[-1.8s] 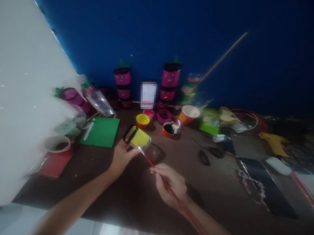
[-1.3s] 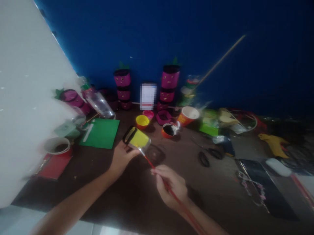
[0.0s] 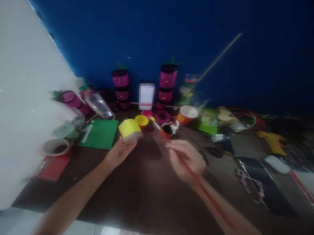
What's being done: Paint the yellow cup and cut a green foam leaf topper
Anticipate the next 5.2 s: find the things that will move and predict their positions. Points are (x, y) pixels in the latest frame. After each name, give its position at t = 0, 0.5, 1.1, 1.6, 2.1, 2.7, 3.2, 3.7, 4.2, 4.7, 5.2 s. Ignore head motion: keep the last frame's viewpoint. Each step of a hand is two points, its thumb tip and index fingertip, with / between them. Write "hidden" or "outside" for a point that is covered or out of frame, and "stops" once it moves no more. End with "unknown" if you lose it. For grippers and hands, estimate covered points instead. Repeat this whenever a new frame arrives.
yellow painted plastic cup with black rim: (130, 130) (120, 135) (127, 131) (128, 131) (130, 131) (124, 128) (121, 127) (125, 127) (126, 127) (124, 129) (124, 131)
long red paintbrush: (187, 168) (176, 148) (177, 159) (152, 158) (153, 160) (163, 152) (174, 137) (173, 120) (168, 121) (186, 142) (180, 172)
left hand: (123, 132)/(128, 132) (117, 135)/(122, 133) (117, 131)/(122, 128) (121, 137)/(130, 131) (125, 147)/(132, 140) (118, 136)/(125, 129) (112, 131)/(125, 129) (114, 130)/(123, 126) (112, 129)/(123, 126) (118, 135)/(124, 132) (123, 140)/(130, 136)
right hand: (172, 149)/(167, 147) (162, 133)/(158, 131) (169, 142)/(160, 142) (133, 148)/(145, 135) (135, 146)/(145, 137) (155, 136)/(155, 131) (158, 123)/(157, 122) (153, 120)/(154, 122) (151, 122)/(151, 123) (167, 127)/(165, 128) (162, 155)/(161, 155)

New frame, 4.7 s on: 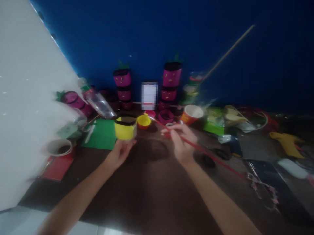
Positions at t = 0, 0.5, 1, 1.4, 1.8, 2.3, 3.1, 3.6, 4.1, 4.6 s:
long red paintbrush: (191, 144) (184, 177) (184, 177) (182, 176) (183, 176) (182, 178) (182, 180) (176, 181) (176, 184) (178, 182)
left hand: (119, 135)/(126, 132) (125, 140)/(132, 136) (123, 140)/(132, 137) (120, 140)/(128, 139) (121, 135)/(129, 131) (118, 135)/(129, 131) (117, 136)/(130, 132) (121, 137)/(129, 132) (123, 138)/(130, 132) (124, 139)/(131, 133)
right hand: (171, 129)/(168, 129) (165, 158)/(165, 158) (165, 157)/(164, 159) (163, 158)/(161, 160) (165, 158)/(160, 157) (163, 159)/(158, 159) (164, 162)/(157, 161) (161, 164)/(157, 160) (160, 165)/(155, 162) (163, 165)/(159, 161)

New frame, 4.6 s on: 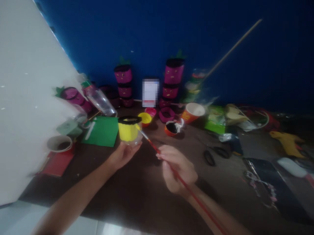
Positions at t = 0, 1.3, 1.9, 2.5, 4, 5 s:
long red paintbrush: (180, 179) (179, 183) (180, 183) (180, 181) (194, 128) (181, 177)
left hand: (124, 136)/(131, 131) (116, 133)/(130, 129) (116, 133)/(130, 130) (115, 133)/(129, 131) (117, 131)/(131, 129) (119, 132)/(130, 129)
right hand: (164, 161)/(160, 158) (165, 162)/(155, 161) (163, 161)/(155, 160) (164, 160)/(156, 159) (170, 120)/(169, 120) (156, 152)/(155, 155)

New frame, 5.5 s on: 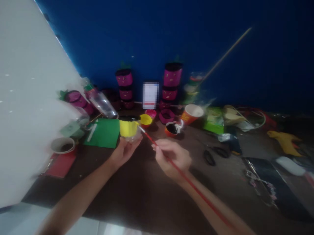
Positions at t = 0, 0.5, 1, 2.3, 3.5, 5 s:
right hand: (157, 148)/(158, 150) (158, 149)/(159, 152) (157, 147)/(157, 150) (159, 150)/(159, 152) (164, 152)/(159, 147) (159, 150)/(153, 147)

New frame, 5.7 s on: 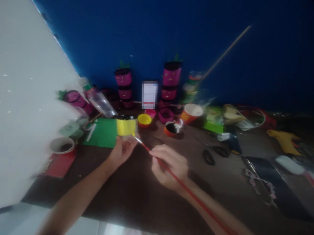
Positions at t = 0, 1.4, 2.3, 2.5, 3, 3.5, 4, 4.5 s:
long red paintbrush: (179, 180) (187, 175) (187, 178) (187, 175) (188, 172) (188, 174) (185, 173) (184, 177)
right hand: (156, 156)/(150, 155) (160, 150)/(153, 151) (157, 151)/(151, 151) (161, 151)/(155, 151) (162, 146)/(156, 144) (161, 149)/(155, 149) (158, 149)/(152, 147) (157, 151)/(150, 152)

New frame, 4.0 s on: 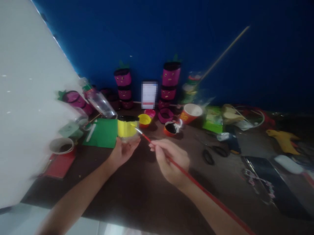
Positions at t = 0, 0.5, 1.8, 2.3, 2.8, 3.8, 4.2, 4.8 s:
long red paintbrush: (184, 172) (184, 177) (185, 181) (186, 177) (184, 175) (176, 178) (180, 181) (184, 176)
right hand: (158, 149)/(151, 147) (157, 151)/(150, 152) (159, 157)/(154, 155) (159, 151)/(152, 150) (162, 152)/(159, 148) (159, 155)/(153, 151) (161, 158)/(156, 155) (164, 154)/(158, 150)

